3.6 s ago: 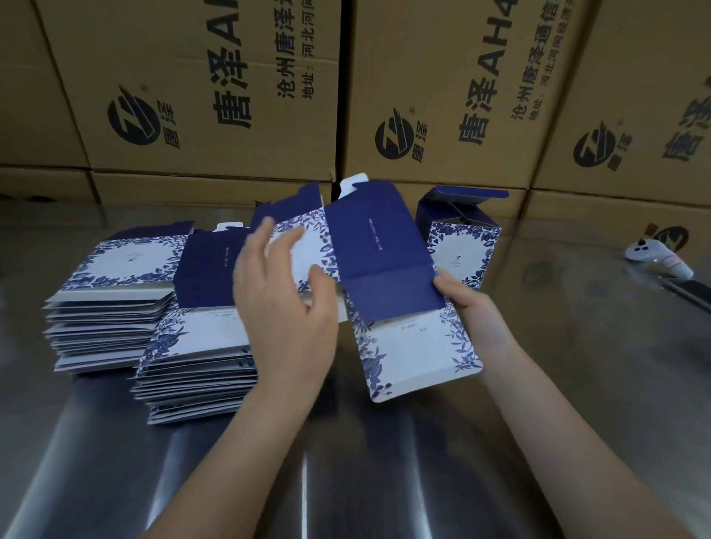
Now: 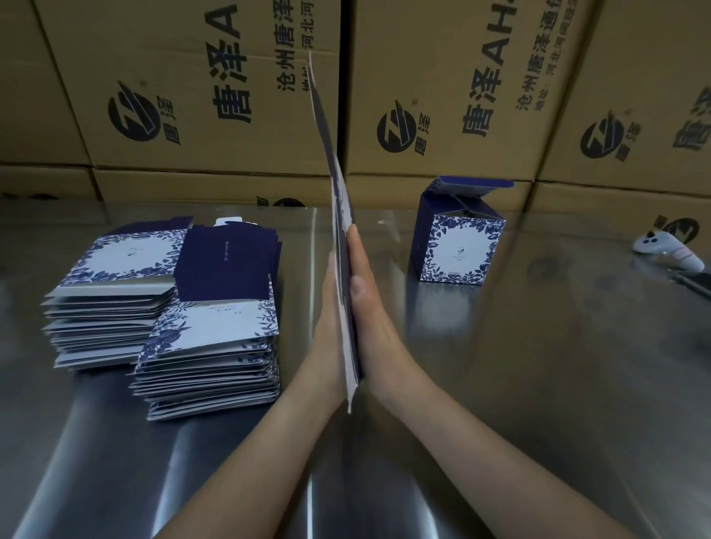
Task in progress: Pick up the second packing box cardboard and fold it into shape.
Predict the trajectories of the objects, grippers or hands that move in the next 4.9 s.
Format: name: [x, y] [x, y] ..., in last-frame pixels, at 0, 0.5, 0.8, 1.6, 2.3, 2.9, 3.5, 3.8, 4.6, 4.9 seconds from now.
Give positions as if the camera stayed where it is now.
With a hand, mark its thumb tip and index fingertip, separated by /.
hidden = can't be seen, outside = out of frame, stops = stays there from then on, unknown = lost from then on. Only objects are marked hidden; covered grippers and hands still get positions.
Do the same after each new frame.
navy and white floral packing box: hidden hidden [369, 237] [365, 233] [364, 232] [375, 231] [393, 243] [388, 245] [383, 249] [385, 251]

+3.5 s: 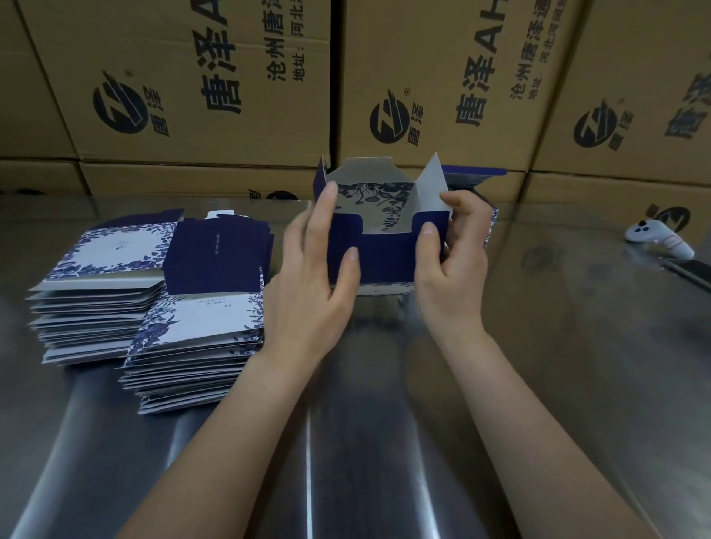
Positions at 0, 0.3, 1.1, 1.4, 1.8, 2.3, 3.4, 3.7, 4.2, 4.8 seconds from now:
navy and white floral packing box: [383, 231] [379, 233] [374, 238] [377, 240] [377, 241] [378, 244] [375, 247] [376, 246] [371, 249] [368, 259]
left hand: [353, 245]/[327, 182] [349, 245]/[330, 195] [337, 261]/[318, 207] [337, 262]/[311, 193] [338, 266]/[338, 212] [343, 264]/[353, 223] [338, 253]/[334, 224] [340, 248]/[315, 211] [326, 236]/[321, 213] [312, 235]/[330, 233]
right hand: [431, 224]/[443, 198] [427, 224]/[444, 197] [414, 239]/[447, 199] [427, 250]/[419, 194] [409, 239]/[409, 188] [433, 235]/[416, 183] [408, 238]/[408, 183] [406, 241]/[414, 191] [406, 229]/[430, 200] [420, 228]/[423, 209]

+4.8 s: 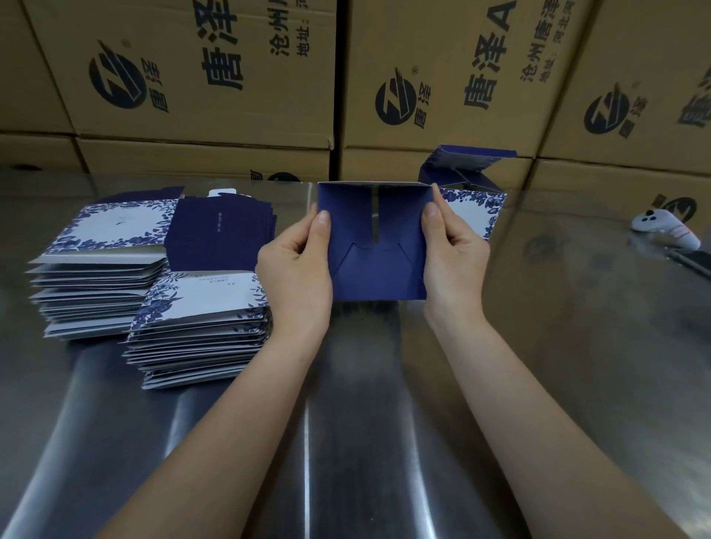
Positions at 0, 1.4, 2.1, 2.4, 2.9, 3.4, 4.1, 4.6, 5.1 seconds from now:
navy and white floral packing box: [374, 239] [375, 224] [374, 226] [374, 227] [375, 228] [373, 233] [375, 228] [376, 228] [366, 213]
left hand: [319, 213]/[337, 212] [328, 226]/[322, 176] [332, 220]/[319, 180] [356, 236]/[323, 182] [352, 237]/[319, 180] [356, 235]/[314, 177] [354, 233]/[308, 172] [356, 227]/[310, 172] [369, 240]/[339, 177]
right hand: [429, 208]/[432, 190] [417, 232]/[443, 152] [391, 228]/[405, 190] [389, 234]/[414, 175] [374, 239]/[414, 176] [378, 235]/[418, 188] [380, 233]/[423, 173] [396, 221]/[420, 173] [376, 214]/[406, 186]

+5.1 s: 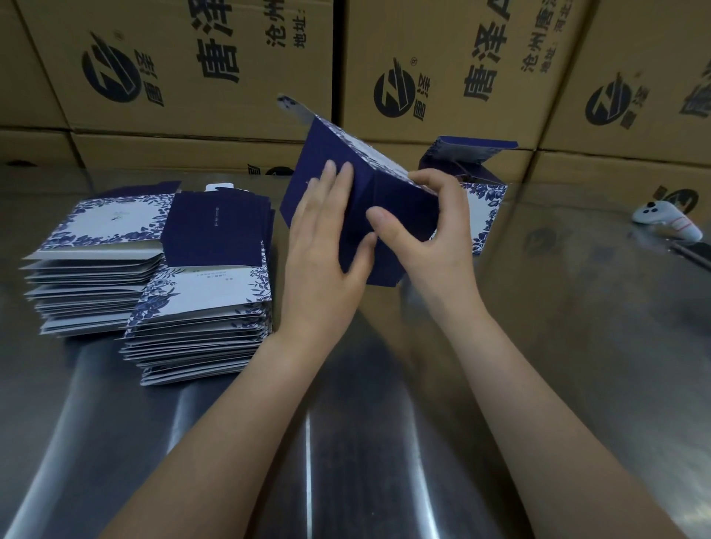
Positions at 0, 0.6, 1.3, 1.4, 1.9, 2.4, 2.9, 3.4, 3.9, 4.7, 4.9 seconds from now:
navy and white floral packing box: [364, 206] [387, 185] [363, 211] [357, 211] [377, 217] [383, 218] [383, 218] [398, 226] [399, 229] [389, 230] [386, 230]
left hand: [368, 233]/[337, 168] [328, 212]/[297, 166] [292, 197]/[317, 190] [284, 197]/[310, 191] [320, 205]/[317, 164] [342, 240]/[330, 184] [343, 255]/[333, 209] [354, 249]/[335, 226] [344, 259]/[338, 237] [334, 255]/[332, 231] [332, 256]/[336, 231]
right hand: [375, 206]/[405, 178] [444, 181]/[434, 189] [439, 210]/[412, 211] [431, 216]/[410, 213] [433, 212]/[397, 202] [414, 219]/[397, 183] [412, 227]/[403, 186] [367, 260]/[379, 279] [356, 275]/[358, 275] [340, 262]/[347, 262] [332, 265]/[338, 257]

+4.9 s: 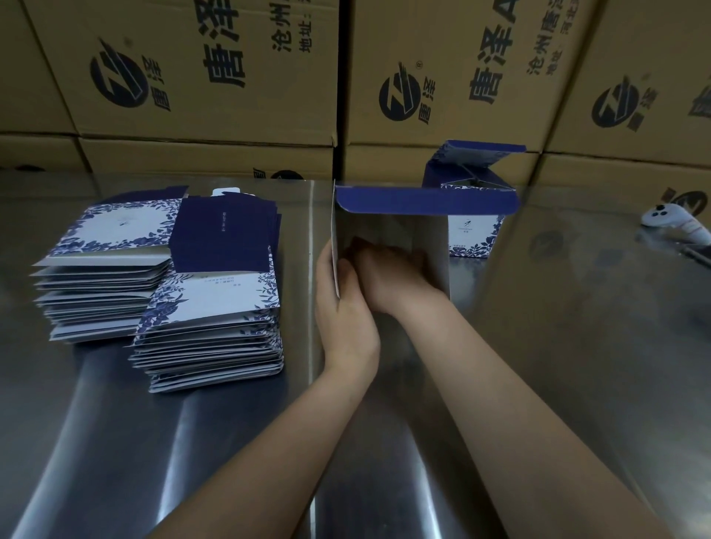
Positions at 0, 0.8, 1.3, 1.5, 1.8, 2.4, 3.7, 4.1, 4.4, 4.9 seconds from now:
navy and white floral packing box: [394, 236] [378, 220] [355, 223] [358, 224] [376, 229] [396, 230] [394, 238] [390, 251] stops
left hand: [340, 261]/[344, 237] [333, 241]/[315, 214] [307, 233]/[296, 212] [309, 230]/[303, 207] [321, 233]/[310, 204] [349, 243]/[340, 187] [348, 234]/[340, 195] [334, 222]/[337, 197] [334, 226]/[338, 196] [334, 222]/[342, 205]
right hand: [339, 270]/[345, 262] [359, 238]/[339, 202] [462, 219]/[436, 189] [446, 235]/[430, 195] [440, 213]/[431, 177] [448, 211]/[448, 158] [436, 220]/[444, 161] [430, 217]/[438, 167] [431, 222]/[440, 165] [433, 211]/[433, 178]

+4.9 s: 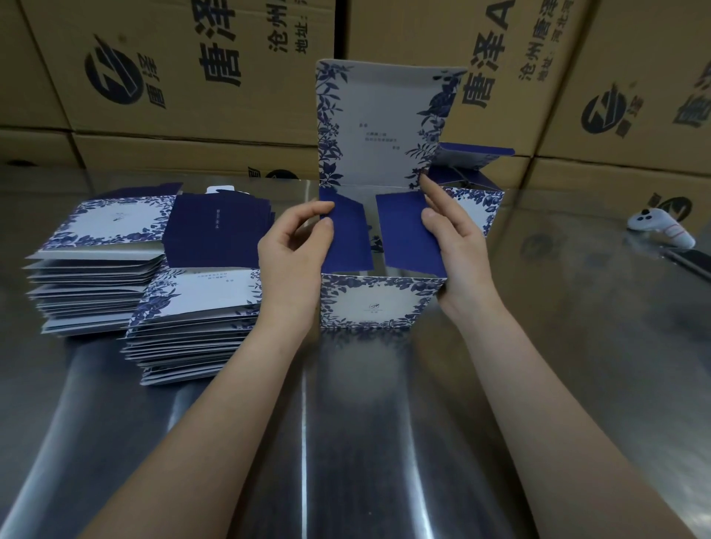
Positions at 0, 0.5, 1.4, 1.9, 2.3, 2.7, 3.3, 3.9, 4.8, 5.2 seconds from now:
navy and white floral packing box: [378, 250] [377, 253] [376, 256] [376, 255] [377, 258] [377, 262] [371, 263] [369, 261] stops
left hand: [326, 220]/[334, 203] [326, 219]/[333, 195] [338, 236]/[344, 203] [327, 229]/[339, 193] [326, 233]/[337, 199] [329, 221]/[340, 191] [360, 235]/[339, 198] [367, 244]/[337, 194] [356, 248]/[353, 228] [353, 243]/[359, 222]
right hand: [423, 211]/[423, 178] [414, 219]/[406, 197] [415, 231]/[407, 204] [416, 230]/[444, 168] [419, 229]/[425, 176] [425, 223]/[412, 203] [411, 221]/[400, 209] [396, 234]/[394, 221] [391, 243]/[390, 223] [389, 245]/[390, 218]

